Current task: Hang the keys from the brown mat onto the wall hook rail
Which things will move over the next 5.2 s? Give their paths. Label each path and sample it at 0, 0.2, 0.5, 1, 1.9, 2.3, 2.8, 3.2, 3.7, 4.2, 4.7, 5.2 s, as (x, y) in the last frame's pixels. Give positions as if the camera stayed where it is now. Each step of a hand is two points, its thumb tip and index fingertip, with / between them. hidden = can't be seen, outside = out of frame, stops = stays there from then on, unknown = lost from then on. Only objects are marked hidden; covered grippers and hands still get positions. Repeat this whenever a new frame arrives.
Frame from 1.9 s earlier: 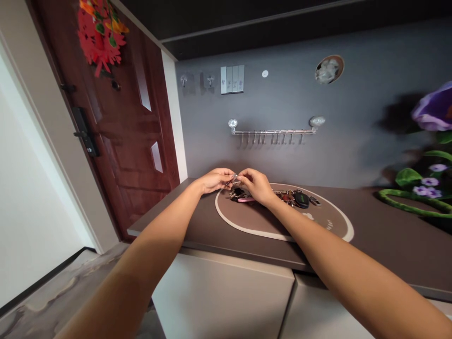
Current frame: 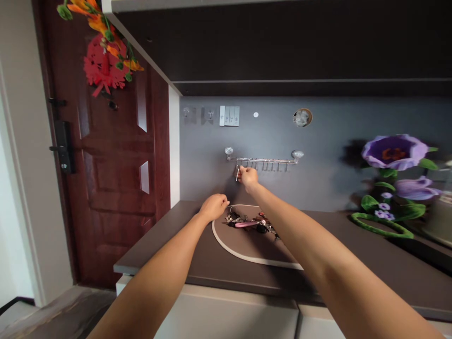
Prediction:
black-headed key on a ring: hidden hidden hidden hidden hidden hidden (232, 209) (233, 207) (234, 202) (237, 204) (240, 202) (244, 195)
left hand: (229, 202)/(227, 206) (229, 202)/(227, 206) (229, 203)/(227, 207) (228, 204)/(227, 208) (233, 216)/(236, 212) (233, 218)/(235, 215) (231, 210)/(232, 210) (234, 205)/(233, 203) (235, 199)/(232, 198) (236, 199)/(233, 198) (239, 201)/(236, 205) (233, 204)/(233, 209)
right hand: (241, 166)/(239, 171) (240, 166)/(239, 171) (239, 168)/(235, 174) (238, 174)/(236, 175) (243, 213)/(239, 212) (242, 213)/(239, 214) (242, 213)/(239, 214) (239, 210)/(237, 210) (238, 203)/(236, 203) (242, 200)/(238, 201) (244, 196)/(243, 199) (246, 190)/(246, 193)

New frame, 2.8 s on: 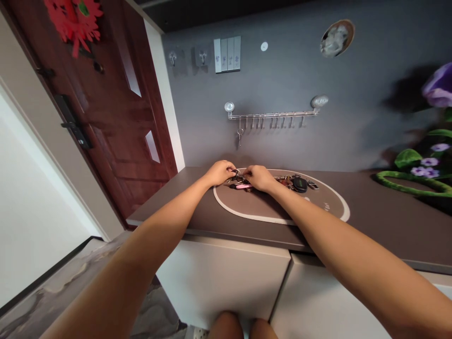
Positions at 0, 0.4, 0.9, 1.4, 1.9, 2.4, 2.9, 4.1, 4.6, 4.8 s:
black-headed key on a ring: (235, 172) (236, 170) (237, 165) (239, 166) (243, 164) (247, 157) (247, 134) stops
left hand: (234, 173)/(236, 173) (237, 168)/(236, 166) (238, 162)/(235, 161) (238, 161)/(235, 161) (241, 163)/(239, 168) (236, 167)/(236, 172) (235, 168)/(236, 174) (232, 170)/(234, 173) (236, 175)/(235, 175) (236, 178)/(234, 177)
right hand: (246, 176)/(243, 177) (243, 173)/(241, 173) (240, 165)/(239, 165) (245, 162)/(242, 164) (247, 158)/(246, 161) (250, 151)/(250, 154) (251, 128)/(249, 129) (253, 138)/(251, 137) (249, 165)/(248, 166) (248, 172)/(246, 172)

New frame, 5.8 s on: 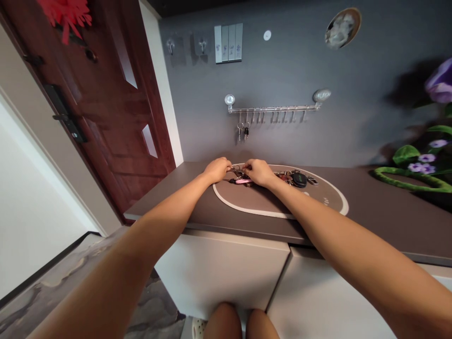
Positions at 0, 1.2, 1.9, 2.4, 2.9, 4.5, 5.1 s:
key bunch with brown strap: (237, 170) (238, 158) (242, 160) (246, 163) (250, 156) hidden (255, 139)
left hand: (229, 168)/(231, 170) (236, 147)/(237, 151) (233, 147)/(234, 151) (243, 154)/(241, 156) (245, 160)/(244, 159) (240, 166)/(241, 170) (240, 167)/(241, 169)
right hand: (245, 170)/(243, 170) (239, 158)/(239, 157) (247, 151)/(246, 153) (250, 146)/(251, 147) (257, 140)/(259, 143) unknown

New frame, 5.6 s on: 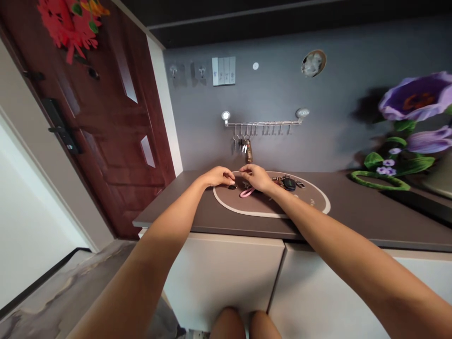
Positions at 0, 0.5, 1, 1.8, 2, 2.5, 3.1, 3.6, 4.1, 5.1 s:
key with round black head: (231, 186) (230, 186) (231, 186) (231, 173) (232, 172) (233, 171) (236, 170) (242, 167) (252, 161) (252, 140)
left hand: (235, 184)/(235, 181) (231, 190)/(234, 185) (234, 181)/(233, 184) (235, 166)/(232, 172) (235, 166)/(233, 171) (234, 165)/(232, 170) (235, 167)/(234, 170) (239, 172)/(238, 170) (243, 174)/(242, 178) (242, 177)/(245, 181)
right hand: (242, 173)/(240, 171) (241, 179)/(238, 179) (240, 179)/(238, 181) (234, 175)/(235, 172) (234, 175)/(236, 172) (236, 172)/(235, 172) (241, 165)/(239, 168) (244, 161)/(244, 165) (252, 156)/(252, 159) (256, 134)/(256, 135)

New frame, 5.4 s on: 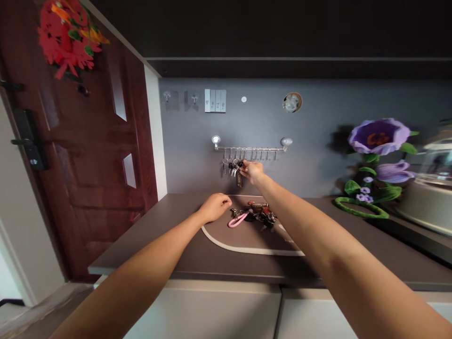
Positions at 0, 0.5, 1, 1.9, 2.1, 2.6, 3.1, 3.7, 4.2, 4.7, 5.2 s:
small bunch of silver keys: (234, 212) (234, 212) (234, 212) (234, 210) (232, 209) (233, 203) (236, 198) (240, 196) (244, 196) (249, 198) (251, 172)
left hand: (231, 203)/(232, 208) (230, 206)/(231, 209) (238, 208)/(226, 212) (236, 211)/(228, 217) (232, 205)/(227, 211) (229, 191)/(229, 196) (230, 186)/(229, 192) (231, 187)/(229, 193) (240, 197)/(238, 202) (239, 197)/(237, 206) (239, 201)/(238, 208)
right hand: (244, 161)/(244, 163) (244, 168)/(243, 167) (246, 189)/(243, 189) (244, 200)/(240, 200) (244, 200)/(240, 200) (243, 200)/(239, 199) (240, 197)/(239, 198) (245, 189)/(244, 192) (249, 187)/(247, 189) (252, 186)/(250, 188) (253, 163)/(253, 167)

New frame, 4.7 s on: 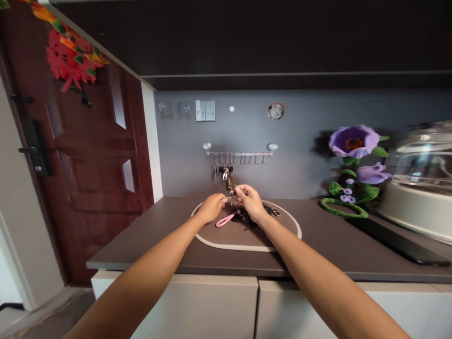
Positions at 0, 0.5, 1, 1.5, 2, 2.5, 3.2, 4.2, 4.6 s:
small bunch of silver keys: (234, 199) (237, 175) (235, 168) (235, 172) stops
left hand: (226, 199)/(225, 207) (227, 202)/(226, 209) (226, 203)/(225, 210) (225, 203)/(224, 211) (225, 204)/(225, 211) (225, 203)/(225, 210) (226, 205)/(228, 209) (238, 208)/(238, 211) (238, 213)/(239, 215)
right hand: (236, 188)/(236, 190) (239, 167)/(240, 171) (238, 161)/(237, 163) (237, 166)/(236, 168) (237, 167)/(237, 168) (237, 173)/(238, 171) (237, 177)/(238, 174) (248, 196)/(246, 194) (244, 199)/(241, 199)

